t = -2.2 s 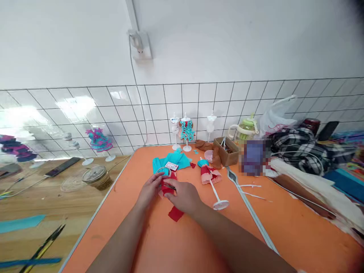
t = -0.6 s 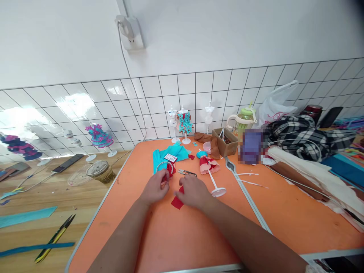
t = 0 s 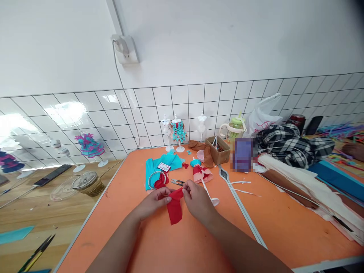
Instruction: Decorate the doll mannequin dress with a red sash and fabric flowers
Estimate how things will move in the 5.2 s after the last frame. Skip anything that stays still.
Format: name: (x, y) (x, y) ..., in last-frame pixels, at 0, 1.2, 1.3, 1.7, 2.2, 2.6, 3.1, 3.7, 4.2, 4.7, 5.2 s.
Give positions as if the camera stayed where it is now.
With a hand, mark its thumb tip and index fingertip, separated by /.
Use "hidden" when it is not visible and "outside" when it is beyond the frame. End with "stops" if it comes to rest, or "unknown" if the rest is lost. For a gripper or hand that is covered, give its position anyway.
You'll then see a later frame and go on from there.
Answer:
red fabric strip: (175, 206) (175, 207) (176, 205) (175, 206) (171, 212) (168, 213) (168, 212) (168, 213) (164, 208) (170, 209) (170, 209)
left hand: (173, 198)/(172, 201) (168, 207)/(167, 204) (167, 203)/(167, 202) (165, 219)/(167, 217) (163, 220)/(164, 215) (164, 220)/(165, 215) (157, 221)/(159, 219) (153, 213)/(152, 212) (177, 242)/(181, 212) (173, 244)/(177, 213) unknown
right hand: (186, 190)/(184, 192) (232, 179)/(239, 183) (234, 176)/(237, 177) (179, 231)/(173, 225) (183, 215)/(184, 219) (182, 213)/(183, 216) (182, 213)/(183, 218) (184, 216)/(184, 212) (182, 214)/(180, 205) (187, 208)/(186, 208) (187, 211)/(184, 205)

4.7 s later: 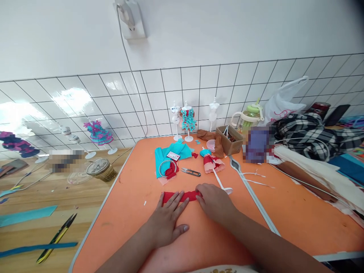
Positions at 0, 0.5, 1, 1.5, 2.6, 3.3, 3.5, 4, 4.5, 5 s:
right hand: (199, 195)/(198, 196) (199, 198)/(195, 193) (193, 211)/(188, 198) (194, 210)/(189, 199) (197, 205)/(199, 207) (200, 202)/(197, 201) (200, 201)/(199, 201) (201, 201)/(198, 202) (200, 201)/(197, 194) (198, 201)/(198, 193)

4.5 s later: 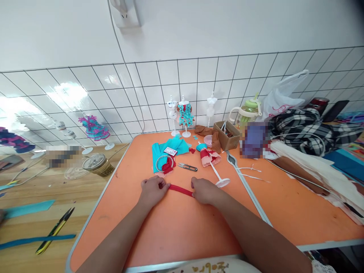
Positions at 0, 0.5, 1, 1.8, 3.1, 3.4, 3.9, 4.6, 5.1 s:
red fabric strip: (181, 190) (179, 188) (183, 192) (182, 192) (177, 198) (176, 198) (180, 198) (184, 194) (184, 196)
left hand: (168, 184)/(164, 189) (190, 223)/(192, 193) (189, 222)/(189, 193) (189, 221)/(190, 194) (174, 196)/(170, 203) (172, 195)/(172, 192) (173, 196)/(172, 198) (171, 192)/(174, 195) (168, 194)/(175, 197)
right hand: (196, 195)/(194, 188) (194, 195)/(194, 187) (198, 192)/(197, 187) (196, 211)/(192, 193) (182, 195)/(180, 182) (188, 199)/(184, 190) (190, 198)/(189, 193) (199, 193)/(196, 195) (203, 196)/(201, 199)

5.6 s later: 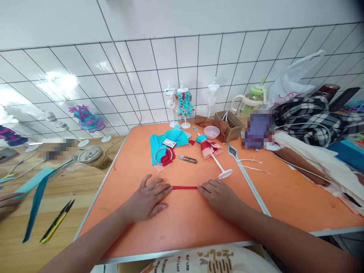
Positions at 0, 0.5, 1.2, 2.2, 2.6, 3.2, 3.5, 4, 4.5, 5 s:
red fabric strip: (185, 187) (185, 187) (175, 187) (183, 193) (181, 193) (181, 187) (182, 182) (183, 184) (184, 182) (186, 181)
left hand: (165, 204)/(173, 189) (177, 210)/(176, 189) (177, 206)/(178, 189) (167, 205)/(171, 193) (167, 203)/(170, 193) (186, 192)/(185, 185) (181, 186)/(178, 192) (183, 188)/(178, 193) (183, 177)/(182, 188) (185, 183)/(183, 190)
right hand: (207, 195)/(199, 190) (210, 191)/(202, 191) (181, 205)/(177, 185) (197, 188)/(194, 184) (198, 192)/(195, 195) (192, 184)/(189, 187) (187, 182)/(184, 176) (188, 185)/(186, 182) (191, 182)/(188, 182) (186, 183)/(182, 183)

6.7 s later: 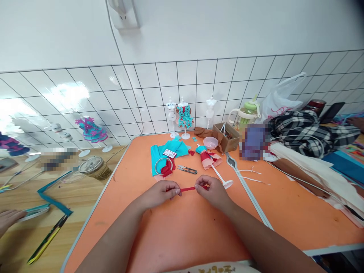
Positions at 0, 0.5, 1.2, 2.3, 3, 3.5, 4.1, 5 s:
red fabric strip: (188, 189) (189, 184) (208, 198) (212, 193) (200, 208) (212, 185) (216, 184) (205, 181)
doll mannequin in teal, red and pink dress: (209, 160) (209, 160) (209, 160) hidden (189, 157) (193, 167) (194, 168) (191, 173)
left hand: (182, 190)/(180, 198) (173, 188)/(172, 197) (196, 196)/(196, 204) unknown
right hand: (197, 186)/(197, 188) (208, 180)/(207, 182) (216, 207)/(204, 194) (216, 173)/(214, 174) (204, 202)/(200, 203) (199, 163)/(202, 171) (207, 162)/(209, 169) (202, 170)/(205, 177)

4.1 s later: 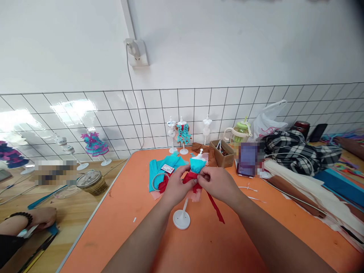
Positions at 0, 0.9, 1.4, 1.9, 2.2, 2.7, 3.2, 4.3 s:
red fabric strip: (212, 200) (201, 197) (191, 183) (187, 191) (189, 195) (194, 197) (188, 183) (185, 177)
doll mannequin in teal, red and pink dress: (192, 184) (188, 189) (187, 194) (187, 202) (188, 210) (189, 209) (183, 190) (181, 186)
left hand: (195, 180)/(194, 168) (191, 177)/(187, 171) (183, 177)/(183, 175) (180, 183)/(187, 180) (184, 186)/(193, 186) (190, 186)/(195, 187) (172, 170)/(172, 167) (179, 172)/(181, 172)
right hand: (203, 178)/(205, 185) (199, 185)/(201, 193) (201, 184)/(199, 186) (196, 187)/(194, 187) (196, 191)/(194, 192) (196, 197)/(196, 195) (192, 185)/(191, 174) (193, 178)/(189, 175)

